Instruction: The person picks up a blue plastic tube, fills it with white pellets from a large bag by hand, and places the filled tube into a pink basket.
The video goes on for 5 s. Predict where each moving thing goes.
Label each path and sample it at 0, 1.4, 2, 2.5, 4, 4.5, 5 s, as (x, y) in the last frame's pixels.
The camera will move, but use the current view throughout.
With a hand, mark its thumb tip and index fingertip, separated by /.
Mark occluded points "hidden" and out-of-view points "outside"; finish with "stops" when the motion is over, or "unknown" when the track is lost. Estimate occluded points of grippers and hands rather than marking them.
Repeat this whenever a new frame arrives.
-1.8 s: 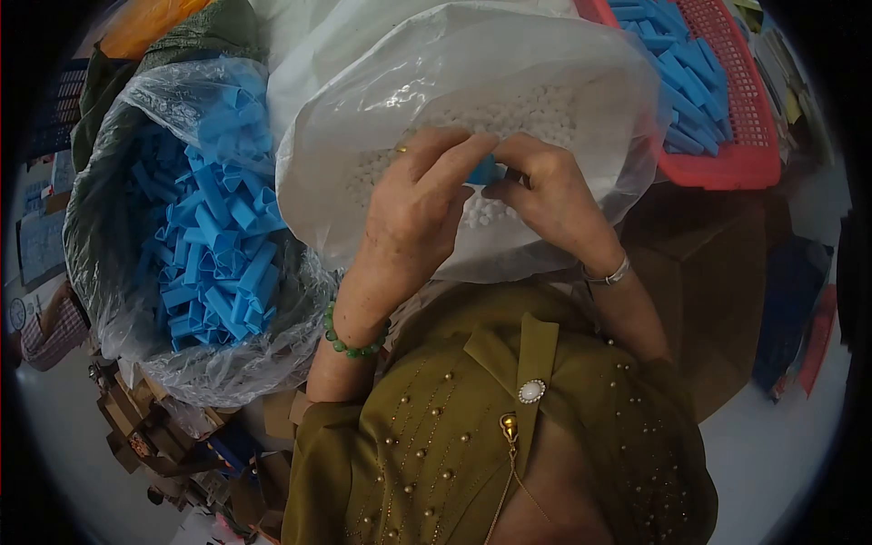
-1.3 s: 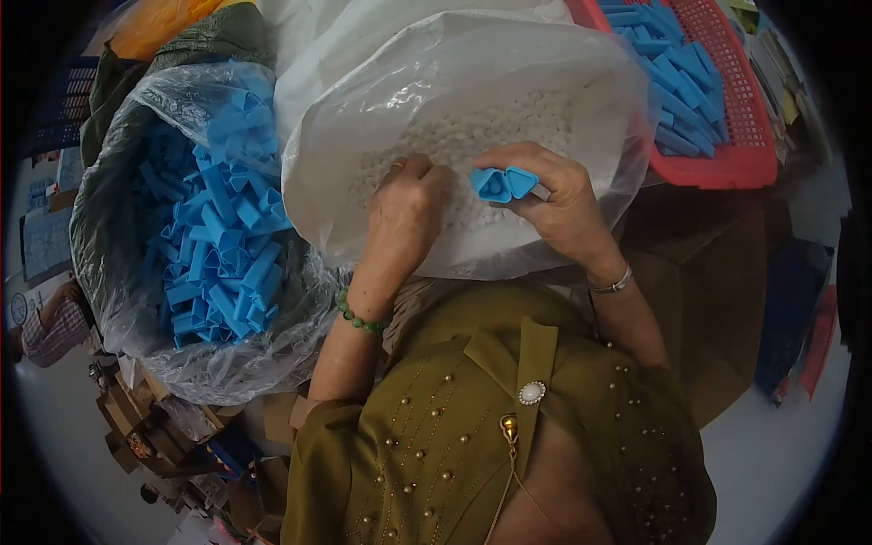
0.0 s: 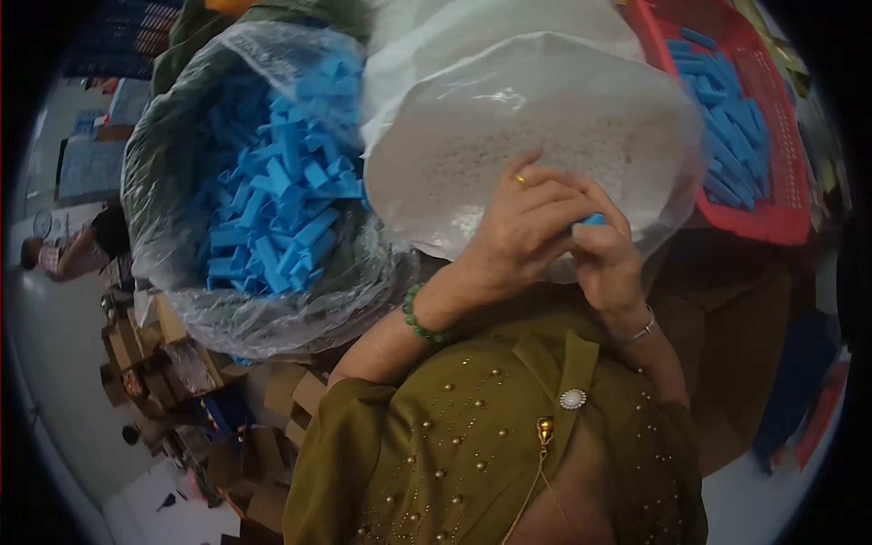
blue triangular plastic tube: hidden (580, 155) (549, 167) (550, 176) (549, 199) (569, 245) hidden
left hand: (576, 235)/(588, 212) (501, 169)/(509, 133) (528, 180)/(530, 156) (521, 189)/(531, 153) (543, 218)/(556, 177) (544, 256)/(569, 213) (318, 148)/(304, 130)
right hand: (577, 236)/(544, 180) (594, 172)/(594, 154) (559, 191)/(552, 168) (558, 200)/(553, 173) (575, 192)/(536, 169) (564, 258)/(560, 176) (746, 152)/(767, 128)

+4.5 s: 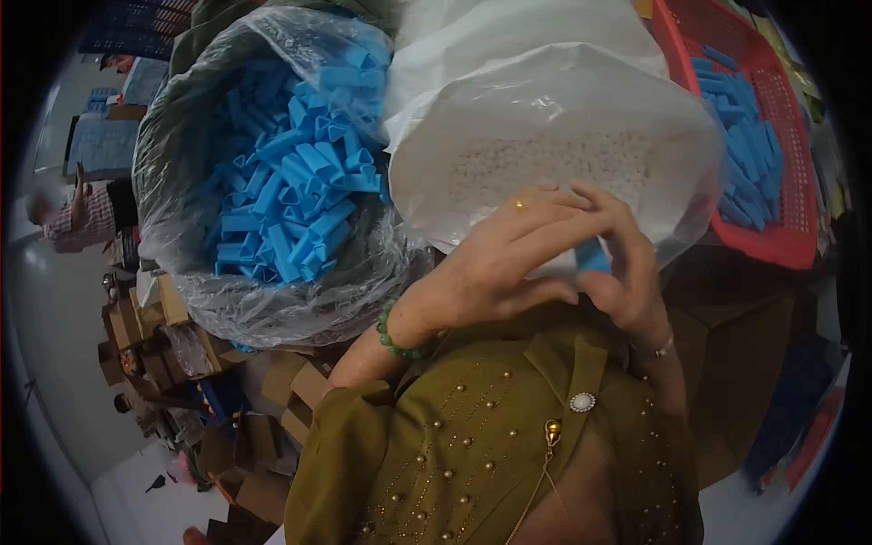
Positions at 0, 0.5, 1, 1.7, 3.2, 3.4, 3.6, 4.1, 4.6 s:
blue triangular plastic tube: hidden hidden (403, 238) (557, 170) (567, 200) (567, 198) (577, 211) (575, 237) (783, 253)
left hand: (566, 265)/(596, 224) (340, 139)/(327, 119) (320, 234)/(330, 216) (526, 182)/(525, 144) (559, 212)/(567, 179) (562, 214)/(572, 179) (567, 221)/(582, 194) (560, 245)/(581, 218) (345, 162)/(342, 157)
right hand: (585, 268)/(586, 187) (762, 178)/(784, 156) (585, 254)/(582, 218) (570, 185)/(570, 160) (569, 203)/(563, 173) (592, 195)/(567, 163) (595, 209)/(551, 174) (576, 243)/(532, 187) (772, 287)/(797, 205)

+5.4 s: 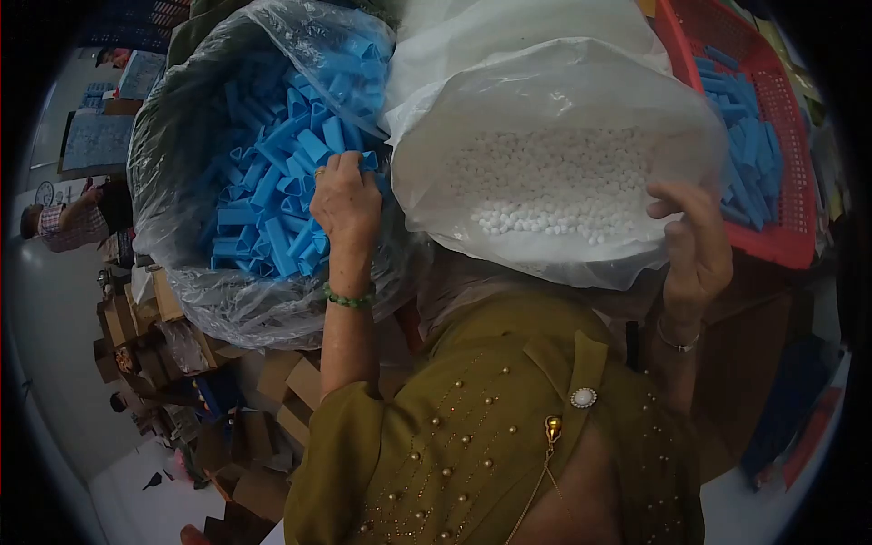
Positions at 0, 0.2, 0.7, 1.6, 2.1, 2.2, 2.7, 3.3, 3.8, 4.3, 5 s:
blue triangular plastic tube: hidden (341, 166) (557, 233) (567, 177) (572, 185) (573, 187) (580, 211) (791, 217) hidden hidden hidden
blue triangular plastic tube: hidden hidden (373, 217) (373, 217) (373, 217) (373, 217) (373, 217) (373, 217) (469, 276) (597, 185) (567, 177)
left hand: (366, 170)/(357, 162) (339, 178)/(338, 162) (528, 219)/(557, 207) (551, 188)/(562, 158) (562, 196)/(566, 157) (561, 202)/(567, 160) (575, 228)/(588, 182) (384, 237)/(373, 219) (411, 294)/(437, 276) (514, 190)/(516, 156) (554, 187)/(560, 160)
right hand: (670, 221)/(667, 184) (629, 231)/(632, 201) (578, 264)/(557, 239) (574, 199)/(577, 174) (577, 210)/(575, 188) (575, 210)/(575, 188) (600, 199)/(555, 171) (788, 218)/(804, 182) (582, 256)/(568, 225) (612, 202)/(614, 183) (580, 198)/(577, 172)

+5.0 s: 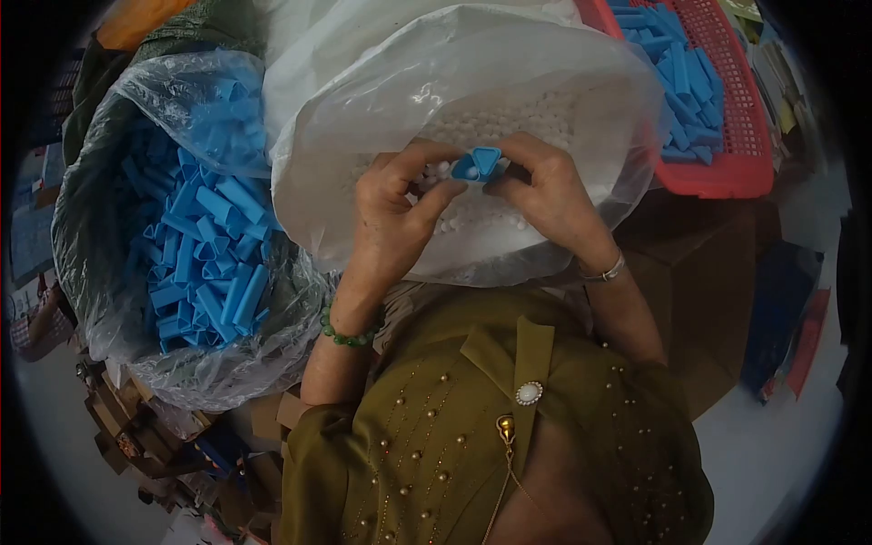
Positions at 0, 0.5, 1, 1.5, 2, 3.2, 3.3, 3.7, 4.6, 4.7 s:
blue triangular plastic tube: (476, 166) (477, 169) (488, 176) (481, 194) (493, 211) hidden hidden hidden hidden hidden
blue triangular plastic tube: hidden hidden hidden hidden hidden hidden hidden (221, 229) (466, 139) (473, 145)
left hand: (458, 187)/(457, 156) (450, 197)/(452, 154) (455, 210)/(436, 151) (480, 221)/(478, 177) (490, 239)/(496, 193) (261, 211)/(228, 214) (262, 208)/(231, 210) (247, 238)/(220, 229) (435, 166)/(423, 126) (436, 174)/(422, 143)
right hand: (494, 188)/(484, 159) (494, 191)/(483, 168) (519, 190)/(504, 164) (500, 206)/(478, 175) (557, 209)/(459, 178) (564, 195)/(571, 166) (534, 207)/(537, 176) (515, 213)/(512, 189) (490, 148)/(487, 134) (486, 161)/(481, 140)

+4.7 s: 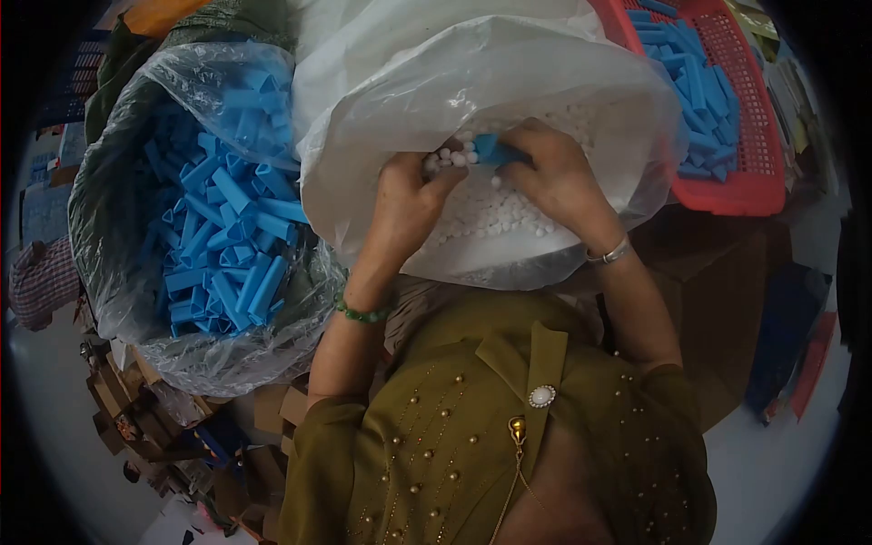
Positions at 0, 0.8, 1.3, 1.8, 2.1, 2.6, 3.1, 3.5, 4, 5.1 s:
blue triangular plastic tube: (497, 151) (504, 183) (512, 219) (723, 209) hidden hidden hidden hidden hidden hidden
blue triangular plastic tube: hidden hidden hidden hidden (227, 178) (494, 273) (481, 160) (501, 167) (509, 174) (510, 189)
handful of white pellets: hidden hidden hidden hidden hidden hidden (455, 154) (460, 168) (463, 177) hidden
left hand: (461, 177)/(448, 146) (502, 214)/(503, 166) (512, 238)/(524, 200) (271, 210)/(241, 194) (243, 192)/(207, 190) (449, 293)/(466, 274) (464, 186)/(451, 137) (470, 186)/(472, 153) (485, 192)/(483, 164) (510, 227)/(514, 177)
right hand: (510, 168)/(505, 147) (499, 212)/(488, 186) (521, 214)/(473, 176) (734, 266)/(736, 161) (713, 150)/(731, 120) (508, 278)/(482, 257) (507, 166)/(507, 162) (511, 188)/(503, 159) (504, 202)/(497, 172) (504, 215)/(495, 191)

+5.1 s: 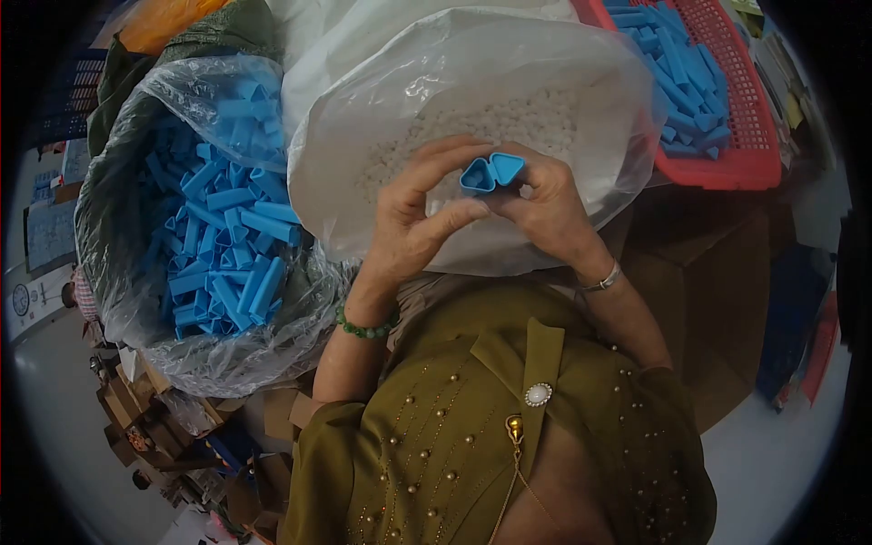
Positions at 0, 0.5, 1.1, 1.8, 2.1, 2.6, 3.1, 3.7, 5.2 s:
blue triangular plastic tube: (486, 173) (497, 211) hidden hidden hidden hidden hidden hidden hidden
blue triangular plastic tube: (277, 211) (277, 211) (291, 219) (341, 264) (508, 153) (478, 153) (475, 161) (483, 164) hidden
left hand: (486, 208)/(487, 159) (505, 237)/(509, 191) (293, 231)/(288, 215) (335, 287)/(306, 256) (430, 194)/(425, 146) (449, 175)/(446, 158) (449, 177)/(456, 134) (438, 174)/(455, 135) (283, 261)/(260, 242)
right hand: (485, 200)/(474, 177) (502, 210)/(463, 192) (736, 119)/(734, 88) (465, 257)/(443, 215) (527, 166)/(524, 156) (494, 174)/(484, 150) (496, 179)/(485, 155) (498, 189)/(489, 168) (547, 203)/(546, 168)

